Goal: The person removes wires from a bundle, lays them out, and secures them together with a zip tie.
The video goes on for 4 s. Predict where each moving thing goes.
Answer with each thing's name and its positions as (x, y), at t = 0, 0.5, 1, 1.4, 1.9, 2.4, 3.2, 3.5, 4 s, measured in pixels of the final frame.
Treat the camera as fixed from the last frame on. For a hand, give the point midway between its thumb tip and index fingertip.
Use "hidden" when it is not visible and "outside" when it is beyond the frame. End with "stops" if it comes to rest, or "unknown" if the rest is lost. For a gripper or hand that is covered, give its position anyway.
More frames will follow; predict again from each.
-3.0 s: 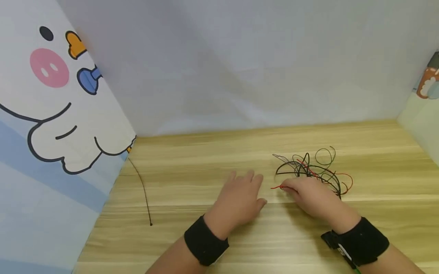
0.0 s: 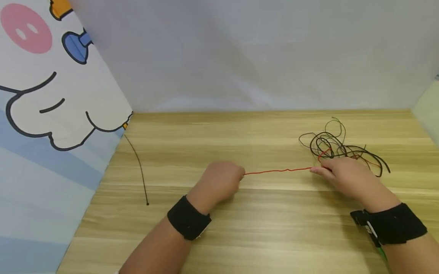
tangled wire bundle: (336, 149) (394, 158) (407, 174) (407, 179) (407, 179) (407, 179) (407, 179) (407, 179) (431, 186)
thick red wire: (295, 170) (294, 171) (260, 176) (251, 169) (255, 191) (255, 177) (263, 174) stops
thin red wire: hidden (416, 186) (388, 162) (382, 162) (382, 162) (382, 162) (382, 162) (382, 162) (389, 162)
left hand: (233, 179) (217, 190) (183, 197) (180, 191) (176, 195) (182, 192) (185, 185) (185, 186) (190, 189)
right hand: (308, 172) (316, 171) (331, 175) (317, 189) (326, 196) (321, 206) (355, 162) (355, 157) (373, 156)

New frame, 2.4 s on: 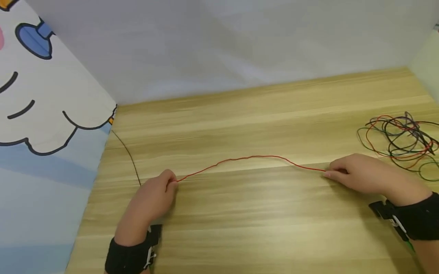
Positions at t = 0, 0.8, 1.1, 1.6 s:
tangled wire bundle: (403, 139) (403, 139) (403, 139) (432, 141)
thin red wire: (377, 129) (377, 129) (377, 129) (388, 121)
left hand: (178, 181) (180, 174) (180, 175) (186, 177)
right hand: (319, 176) (351, 127) (351, 122) (370, 118)

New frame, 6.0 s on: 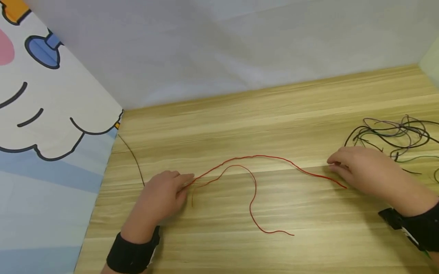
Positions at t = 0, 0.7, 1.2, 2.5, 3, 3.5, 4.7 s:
tangled wire bundle: (396, 137) (412, 135) (382, 163) (405, 153) (405, 153) (399, 162) (420, 142)
thick black wire: (376, 131) (357, 161) (340, 150) (339, 155) (363, 146) (309, 158) (264, 155)
left hand: (189, 180) (202, 176) (214, 180) (331, 178) (297, 175) (244, 166) (166, 173)
right hand: (319, 166) (339, 140) (343, 130) (329, 140) (309, 168) (316, 164) (342, 152)

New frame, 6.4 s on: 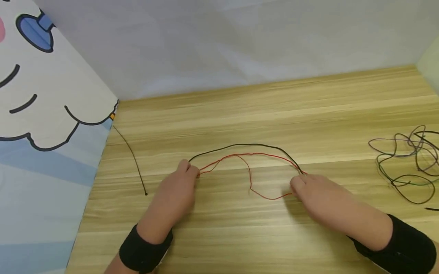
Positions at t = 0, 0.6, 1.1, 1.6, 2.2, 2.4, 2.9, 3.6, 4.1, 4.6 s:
thin red wire: (249, 170) (249, 170) (250, 151) (254, 147) (250, 157) (253, 159) (254, 163) (245, 130) (242, 137) (242, 137)
left hand: (196, 175) (174, 176) (179, 176) (239, 195) (224, 201) (205, 194) (183, 177) (183, 163) (193, 160) (209, 179)
right hand: (290, 192) (316, 172) (310, 174) (306, 172) (306, 170) (311, 168) (317, 163) (311, 159) (302, 157) (320, 165)

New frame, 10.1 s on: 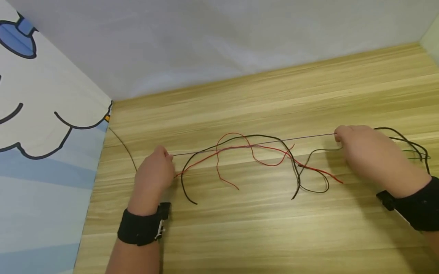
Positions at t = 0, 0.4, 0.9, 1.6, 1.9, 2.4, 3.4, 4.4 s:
thin purple wire: (257, 144) (255, 142) (249, 142) (244, 143) stops
thin black wire: (309, 161) (315, 154) (315, 154) (331, 152) (334, 156) (334, 156) (335, 157) (346, 168)
left hand: (170, 157) (157, 159) (162, 162) (186, 156) (221, 160) (273, 191) (284, 191) (285, 186)
right hand: (334, 141) (343, 134) (327, 138) (299, 177) (291, 180) (296, 183) (293, 194) (288, 188)

